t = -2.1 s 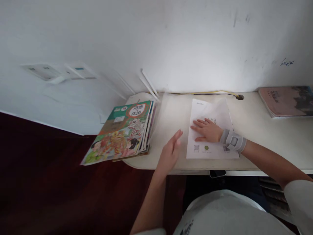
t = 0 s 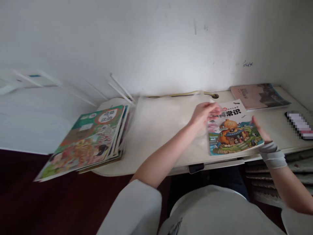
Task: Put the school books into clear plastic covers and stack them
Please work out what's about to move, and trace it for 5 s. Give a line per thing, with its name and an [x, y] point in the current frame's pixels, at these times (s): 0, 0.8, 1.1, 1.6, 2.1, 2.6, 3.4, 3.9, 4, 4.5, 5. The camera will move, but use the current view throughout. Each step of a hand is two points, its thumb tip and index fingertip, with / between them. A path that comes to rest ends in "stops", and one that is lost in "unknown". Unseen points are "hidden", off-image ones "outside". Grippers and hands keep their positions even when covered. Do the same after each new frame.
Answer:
white workbook with colorful cartoon cover: [232, 128] [221, 126] [221, 126] [221, 126] [221, 126] [225, 130] [208, 131] [207, 128] [204, 127] [203, 127] [205, 127]
clear plastic book cover: [230, 128] [218, 128] [218, 128] [218, 128] [218, 128] [222, 131] [199, 132] [194, 130] stops
left hand: [218, 103]/[216, 107] [202, 127]/[198, 119] unknown
right hand: [250, 117]/[236, 123] [202, 119]/[203, 113] [199, 120]/[198, 113] [200, 121]/[199, 113] [225, 125]/[229, 116] [236, 127]/[241, 119] [193, 142]/[193, 131] [187, 143]/[185, 134] [187, 140]/[184, 133] [197, 160]/[193, 154] [196, 157]/[193, 151]

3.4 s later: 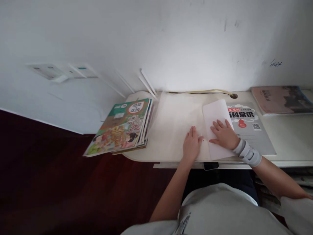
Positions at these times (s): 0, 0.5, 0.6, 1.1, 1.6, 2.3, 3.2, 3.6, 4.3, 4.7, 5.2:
white workbook with colorful cartoon cover: [234, 131] [231, 127] [229, 126] [229, 126] [231, 126] [234, 128] [228, 127] [223, 126] [221, 128] [219, 129] [219, 132]
clear plastic book cover: [220, 131] [216, 128] [215, 128] [213, 128] [215, 127] [217, 129] [216, 127] [211, 127] [212, 129] stops
left hand: [201, 136]/[196, 127] [204, 142]/[203, 134] [207, 146]/[204, 136] [202, 146]/[201, 135] [197, 145]/[198, 138] [199, 149]/[202, 140] [222, 154]/[226, 141] [211, 150]/[216, 138] [222, 156]/[225, 145] [217, 157]/[218, 146] [221, 160]/[224, 150]
right hand: [210, 139]/[211, 128] [204, 139]/[202, 130] [205, 137]/[202, 130] [214, 157]/[210, 150] [213, 154]/[210, 147] [208, 155]/[202, 150] [217, 102]/[219, 94] [213, 110]/[212, 100] [215, 111]/[213, 106] [213, 116]/[210, 107] [214, 113]/[212, 109]

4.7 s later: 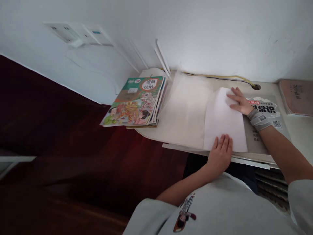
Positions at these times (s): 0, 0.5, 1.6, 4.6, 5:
white workbook with colorful cartoon cover: [243, 123] [244, 124] [244, 126] [260, 133] [260, 138]
clear plastic book cover: [226, 121] [227, 122] [228, 124] [260, 133] [260, 138]
left hand: [226, 150]/[229, 140] [231, 154]/[235, 145] [225, 155]/[230, 148] [261, 94]/[256, 82] [257, 102]/[256, 90]
right hand: [229, 107]/[226, 97] [230, 103]/[228, 99] [218, 93]/[219, 93] unknown

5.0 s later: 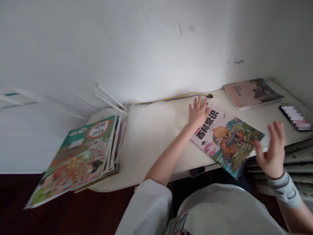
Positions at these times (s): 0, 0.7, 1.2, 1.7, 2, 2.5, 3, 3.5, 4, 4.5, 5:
white workbook with colorful cartoon cover: [225, 137] [221, 136] [219, 137] [221, 138] [222, 139] [218, 143] [210, 137] [209, 133] stops
clear plastic book cover: [225, 137] [221, 136] [219, 137] [221, 138] [222, 139] [218, 143] [210, 137] [209, 133] stops
left hand: [210, 109]/[206, 99] [208, 112]/[203, 103] [198, 112]/[196, 110] [212, 116]/[208, 107] [203, 117]/[200, 109] [197, 117]/[194, 122] [182, 119]/[182, 121] [179, 117]/[178, 114] [211, 146]/[205, 132] [212, 146]/[204, 132] [179, 122]/[175, 120]

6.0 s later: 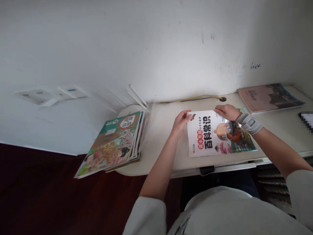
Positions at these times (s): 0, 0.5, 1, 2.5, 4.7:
white workbook with colorful cartoon cover: [220, 132] [220, 131] [220, 135] [227, 147] [263, 110]
clear plastic book cover: [220, 132] [220, 131] [220, 135] [227, 147] [263, 110]
left hand: [192, 116]/[189, 112] [190, 114]/[186, 119] [197, 118]/[195, 111] [198, 128]/[196, 129] [240, 111]/[236, 105]
right hand: [215, 111]/[215, 113] [234, 107]/[234, 109] [236, 112]/[237, 112] [229, 131]/[228, 126] [281, 89]/[281, 92]

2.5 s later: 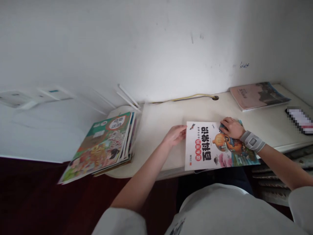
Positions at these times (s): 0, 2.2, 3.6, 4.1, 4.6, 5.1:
white workbook with colorful cartoon cover: [220, 144] [254, 107] [256, 94] stops
clear plastic book cover: [220, 144] [254, 107] [256, 94] stops
clear plastic book cover: [159, 132] [159, 132] [159, 132] [159, 132] [159, 132] [166, 138]
left hand: [191, 126]/[188, 128] [232, 109]/[228, 103] [244, 112]/[241, 103] [234, 114]/[230, 103] [177, 142]/[170, 133] [145, 144]/[152, 143]
right hand: [221, 129]/[221, 124] [269, 86]/[269, 89] unknown

